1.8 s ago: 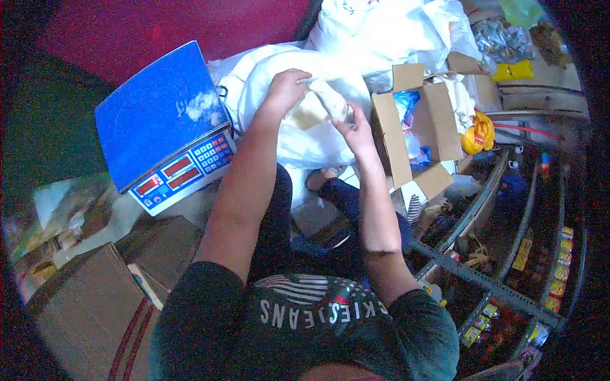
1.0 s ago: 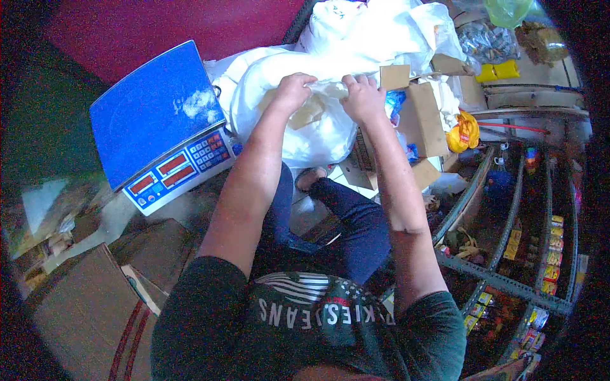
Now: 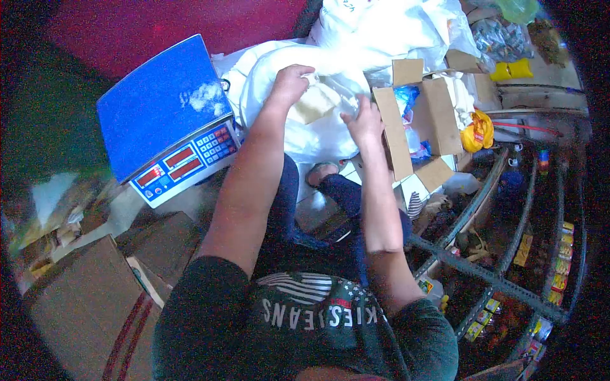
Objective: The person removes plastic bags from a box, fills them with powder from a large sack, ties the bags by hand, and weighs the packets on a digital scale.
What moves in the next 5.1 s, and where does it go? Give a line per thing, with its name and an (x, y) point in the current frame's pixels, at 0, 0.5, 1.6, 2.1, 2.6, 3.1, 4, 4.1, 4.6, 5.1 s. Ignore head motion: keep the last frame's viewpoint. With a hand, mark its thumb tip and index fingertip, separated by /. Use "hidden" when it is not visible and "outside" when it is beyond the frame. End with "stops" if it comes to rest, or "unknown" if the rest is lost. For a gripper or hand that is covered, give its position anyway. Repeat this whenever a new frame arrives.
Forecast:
clear plastic bottle scoop with yellow cap: (346, 103) (312, 84) hidden (331, 112) (325, 104) (320, 98) (311, 113) (312, 114) (355, 119) (338, 86)
left hand: (304, 82)/(312, 71) (302, 81)/(306, 67) (315, 77)/(307, 79) (307, 71)/(300, 73) (317, 70)/(311, 71) (314, 66)/(306, 69) (310, 68)/(299, 68) (309, 68)/(298, 69) (305, 74)/(297, 76) (311, 80)/(305, 82)
right hand: (344, 117)/(359, 96) (313, 92)/(312, 86) (338, 94)/(338, 91) (328, 121)/(330, 105) (287, 97)/(294, 90) (316, 100)/(328, 89) (317, 122)/(319, 108) (320, 125)/(323, 108) (351, 130)/(362, 107) (360, 95)/(351, 72)

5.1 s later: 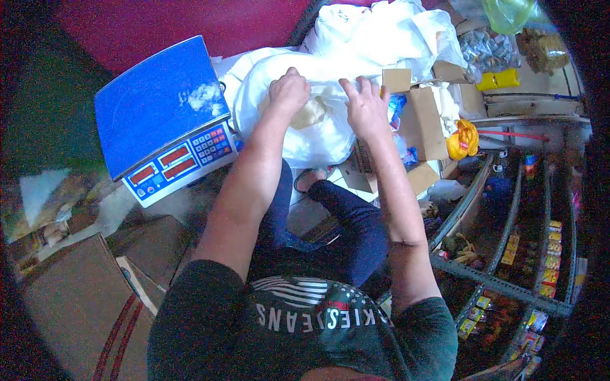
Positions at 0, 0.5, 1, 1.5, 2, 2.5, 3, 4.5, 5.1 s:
clear plastic bottle scoop with yellow cap: (333, 91) (364, 92) (366, 168) (355, 169) (349, 171) (344, 172) (346, 174) (237, 85) (234, 88)
narrow plastic bag of white powder: (313, 90) (269, 85) (204, 82) (120, 91) (138, 110) (154, 104) stops
left hand: (307, 86)/(300, 87) (305, 85)/(297, 86) (308, 78)/(294, 73) (107, 51)/(99, 48) (172, 87)/(162, 83) (235, 101)/(223, 90) (237, 238)/(243, 228) (281, 227)/(286, 207) (280, 228)/(284, 211)
right hand: (354, 101)/(346, 79) (369, 109)/(368, 81) (368, 195)/(378, 175) (357, 196)/(369, 176) (351, 198)/(362, 177) (347, 198)/(358, 178) (347, 201)/(357, 181) (236, 104)/(229, 79) (230, 110)/(228, 83)

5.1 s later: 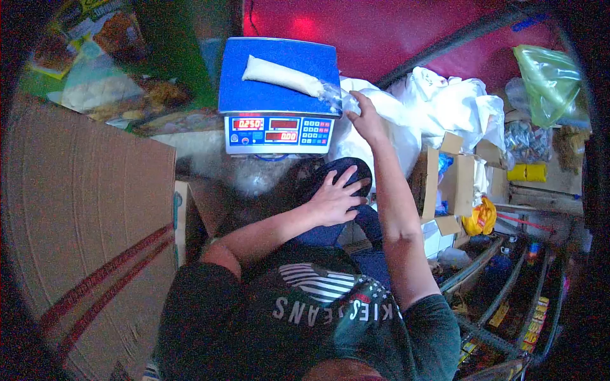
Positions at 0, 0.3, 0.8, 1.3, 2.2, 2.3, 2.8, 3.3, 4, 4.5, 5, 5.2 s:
clear plastic bottle scoop with yellow cap: (342, 100) (353, 108) (376, 131) (382, 154) stops
narrow plastic bag of white powder: (285, 77) (285, 77) (285, 77) (285, 77) (281, 76) (273, 73) (292, 50) (374, 82) (445, 304) (391, 272) (387, 255) (385, 253)
left hand: (356, 213)/(361, 202) (357, 214)/(363, 202) (357, 213)/(368, 200) (362, 205)/(371, 188) (326, 76)/(321, 73) (319, 67)/(315, 64) (298, 14)/(298, 11) (424, 74)/(421, 71) (457, 298)/(456, 296) (374, 269)/(390, 257) (357, 261)/(367, 240) (362, 259)/(371, 241)
right hand: (347, 113)/(353, 93) (352, 118)/(359, 99) (371, 141)/(381, 124) (396, 155)/(411, 140) (404, 263)/(411, 256) (404, 263)/(410, 255) (404, 264)/(411, 257) (410, 258)/(424, 251) (451, 312)/(451, 310) (398, 280)/(395, 279) (396, 255)/(393, 256) (393, 254)/(394, 254)

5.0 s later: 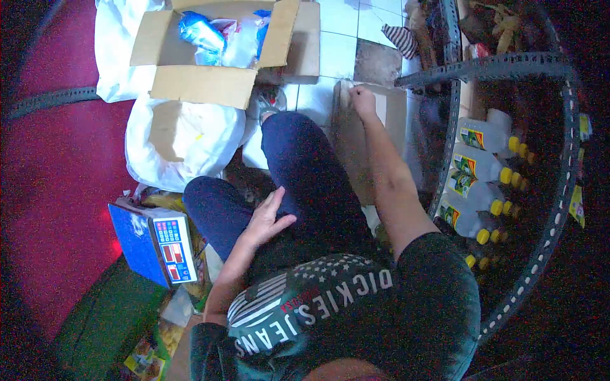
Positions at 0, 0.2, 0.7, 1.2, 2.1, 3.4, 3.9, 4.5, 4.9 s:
clear narrow plastic bag: hidden hidden hidden hidden hidden (189, 177) (212, 223) (221, 181) (229, 189)
left hand: (293, 219)/(280, 188) (289, 220)/(278, 190) (222, 232)/(216, 218) (227, 276)/(227, 262) (225, 197)/(214, 174) (178, 181)/(178, 154) (220, 226)/(222, 212) (190, 200)/(193, 192) (187, 195)/(191, 193)
right hand: (350, 91)/(351, 92) (347, 94)/(349, 89) (332, 171)/(336, 143) (318, 206)/(311, 186) (183, 101)/(179, 71) (178, 180)/(181, 170) (195, 197)/(197, 195) (270, 152)/(264, 148) (282, 168)/(276, 168)

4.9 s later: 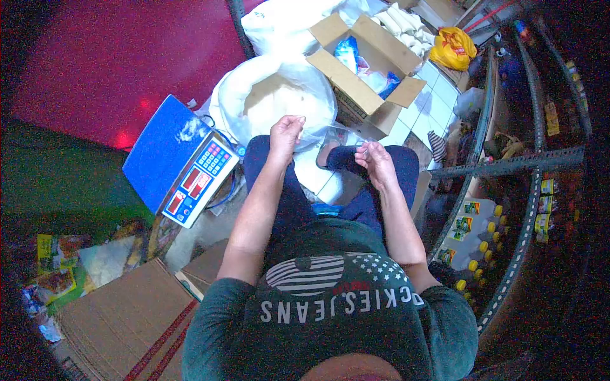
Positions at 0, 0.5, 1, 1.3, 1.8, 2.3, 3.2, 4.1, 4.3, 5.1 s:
clear narrow plastic bag: (332, 136) (336, 135) (332, 142) (332, 142) (335, 141) (334, 138) (333, 142) (327, 141) (317, 139) (315, 137)
left hand: (304, 119)/(303, 121) (307, 122)/(307, 118) (303, 119)/(303, 116) (307, 122)/(307, 123) (312, 126)/(310, 123) (304, 122)/(304, 120) (306, 122)/(303, 123) (318, 132)/(314, 123) (315, 133)/(316, 125) (310, 129)/(306, 126)
right hand: (372, 144)/(365, 144) (372, 147)/(366, 147) (366, 151)/(361, 151) (365, 150)/(360, 151) (365, 150)/(360, 152) (368, 148)/(363, 149) (366, 148)/(361, 150) (343, 137)/(342, 131) (318, 133)/(317, 130) (318, 133)/(323, 131)

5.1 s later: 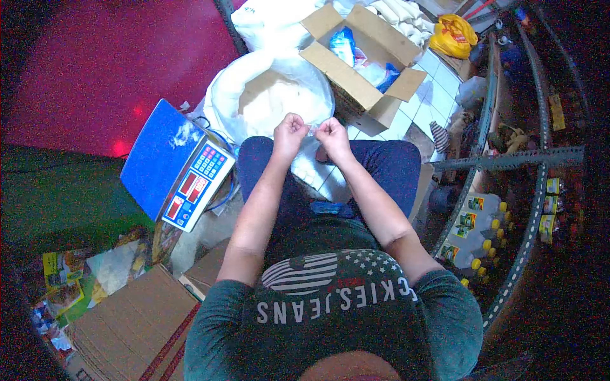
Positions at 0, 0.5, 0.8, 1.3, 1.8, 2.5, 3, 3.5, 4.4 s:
clear plastic bottle scoop with yellow cap: (287, 95) (287, 95) (287, 95) (287, 95) (265, 101) (265, 94) (290, 80) (267, 94) (258, 108)
clear narrow plastic bag: (312, 136) (307, 117) (275, 69) (232, 47) (212, 55) (204, 56) (202, 55) (204, 55) (207, 60)
left hand: (306, 128)/(302, 125) (299, 114)/(304, 109) (261, 67)/(265, 61) (216, 54)/(217, 47) (200, 60)/(199, 55) (194, 62)/(193, 57) stops
right hand: (314, 131)/(320, 129) (318, 113)/(313, 109) (288, 71)/(280, 64) (281, 142)/(280, 142) (267, 110)/(276, 106) (269, 105)/(279, 89) (295, 92)/(295, 77) (276, 100)/(271, 87) (271, 117)/(267, 103)

